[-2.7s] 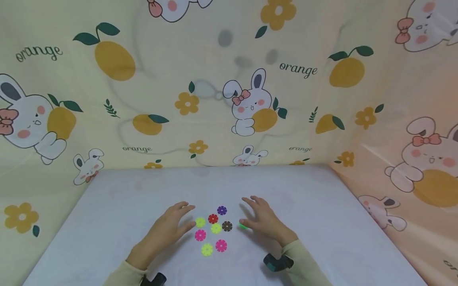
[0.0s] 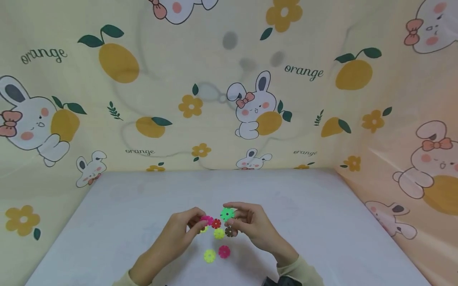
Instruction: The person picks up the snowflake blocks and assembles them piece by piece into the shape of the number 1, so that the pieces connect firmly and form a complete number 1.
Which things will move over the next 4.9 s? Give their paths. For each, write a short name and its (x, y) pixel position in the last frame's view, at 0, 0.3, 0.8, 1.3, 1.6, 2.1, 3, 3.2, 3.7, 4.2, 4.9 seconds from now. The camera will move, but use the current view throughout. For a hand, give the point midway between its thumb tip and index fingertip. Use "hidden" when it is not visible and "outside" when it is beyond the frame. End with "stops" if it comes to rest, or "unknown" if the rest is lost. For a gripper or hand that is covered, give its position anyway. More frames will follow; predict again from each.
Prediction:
pink snowflake block: (207, 220) (209, 222) (210, 224) (210, 226) (210, 226) (207, 224) (203, 227) (203, 225) (204, 223) (198, 219) (197, 219)
green snowflake block: (227, 214) (224, 219) (221, 223) (218, 226) (218, 226) (216, 223) (214, 224) (215, 223) (213, 222) (208, 217) (206, 217)
left hand: (213, 223) (214, 225) (216, 227) (216, 229) (216, 229) (215, 228) (221, 225) (222, 224) (220, 223) (216, 218) (214, 218)
right hand: (229, 214) (225, 220) (222, 223) (218, 226) (218, 227) (220, 220) (219, 222) (220, 220) (224, 215) (233, 217) (233, 231)

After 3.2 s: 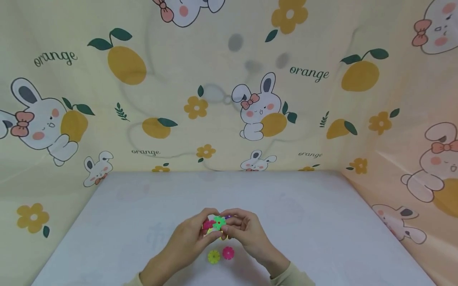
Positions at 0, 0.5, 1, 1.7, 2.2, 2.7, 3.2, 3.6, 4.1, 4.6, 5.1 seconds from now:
green snowflake block: (219, 223) (218, 222) (213, 218) (210, 218) (212, 220) stops
brown snowflake block: (235, 232) (235, 232) (235, 232) (234, 232) (235, 224) (229, 217) (226, 217) (223, 218) (223, 218) (222, 220) (219, 219)
left hand: (226, 224) (225, 224) (220, 219) stops
right hand: (225, 221) (228, 216) (237, 218) (237, 233) (236, 225) (231, 215) (228, 217) stops

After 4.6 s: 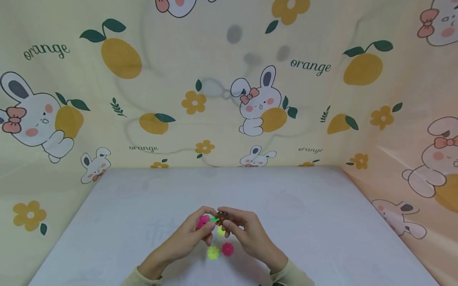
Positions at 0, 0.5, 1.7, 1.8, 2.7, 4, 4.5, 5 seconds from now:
pink snowflake block: (204, 222) (202, 220) (200, 227) (200, 227) (189, 218) (192, 222) stops
green snowflake block: (214, 220) (214, 218) (209, 225) (209, 225) (197, 215) (200, 217) stops
brown snowflake block: (221, 217) (218, 216) (217, 221) (217, 221) (207, 213) (210, 215) stops
yellow snowflake block: (213, 253) (213, 253) (213, 253) (213, 253) (213, 253) (221, 225) (222, 215) (221, 216)
left hand: (222, 219) (221, 216) (225, 223) (224, 222) (214, 213) (218, 217) stops
right hand: (223, 216) (225, 215) (223, 220) (223, 220) (216, 239) (220, 225) (225, 213) (223, 213)

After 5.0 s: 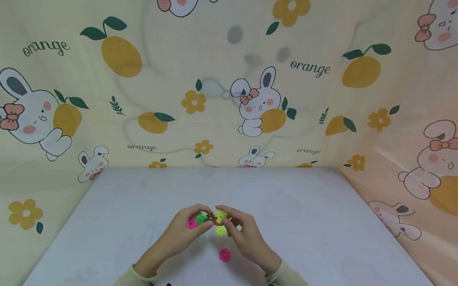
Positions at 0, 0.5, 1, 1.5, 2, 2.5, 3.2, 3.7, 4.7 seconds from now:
green snowflake block: (201, 218) (202, 219) (201, 221) (201, 222) (200, 221) (199, 221) (199, 225) (200, 227) (192, 223)
brown snowflake block: (211, 217) (212, 219) (212, 220) (211, 220) (211, 220) (209, 220) (208, 221) (207, 223) (199, 218)
yellow snowflake block: (220, 216) (221, 216) (219, 219) (219, 218) (219, 217) (218, 218) (217, 218) (216, 221) (208, 216)
right hand: (221, 213) (223, 214) (221, 217) (223, 214) (224, 215) (221, 217) (223, 218) (221, 221) (232, 211)

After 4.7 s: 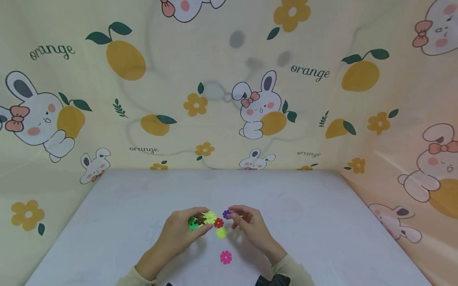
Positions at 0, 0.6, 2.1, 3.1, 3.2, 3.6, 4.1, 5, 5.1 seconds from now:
yellow snowflake block: (222, 233) (221, 233) (223, 227) (222, 218) (223, 216) (222, 215) (221, 216) (218, 211) (216, 208)
right hand: (233, 212) (225, 231) (226, 226) (224, 216) (225, 214) (226, 214) (227, 215) (230, 211) (230, 212)

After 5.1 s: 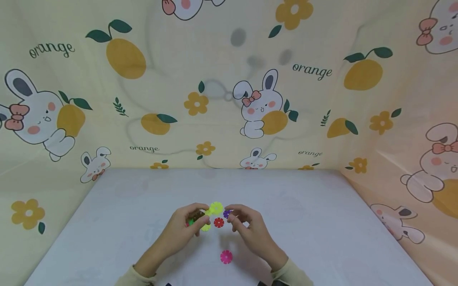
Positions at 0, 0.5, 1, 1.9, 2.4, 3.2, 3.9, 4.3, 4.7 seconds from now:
brown snowflake block: (196, 216) (190, 215) (189, 216) hidden hidden hidden (195, 225) stops
yellow snowflake block: (210, 212) (205, 210) (204, 211) (203, 210) (203, 211) (205, 218) (207, 222) stops
yellow snowflake block: (217, 208) (212, 205) (213, 206) (210, 204) (210, 205) (213, 212) (216, 218) stops
pink snowflake block: (226, 257) (226, 257) (225, 257) (225, 253) (224, 236) (230, 212) (230, 213) (228, 215) (228, 217)
left hand: (215, 214) (212, 211) (212, 211) (211, 209) (211, 208) (215, 212) (219, 220) (221, 223) (222, 224)
right hand: (230, 212) (224, 232) (226, 249) (228, 251) (228, 235) (234, 211) (233, 212) (232, 214) (231, 216)

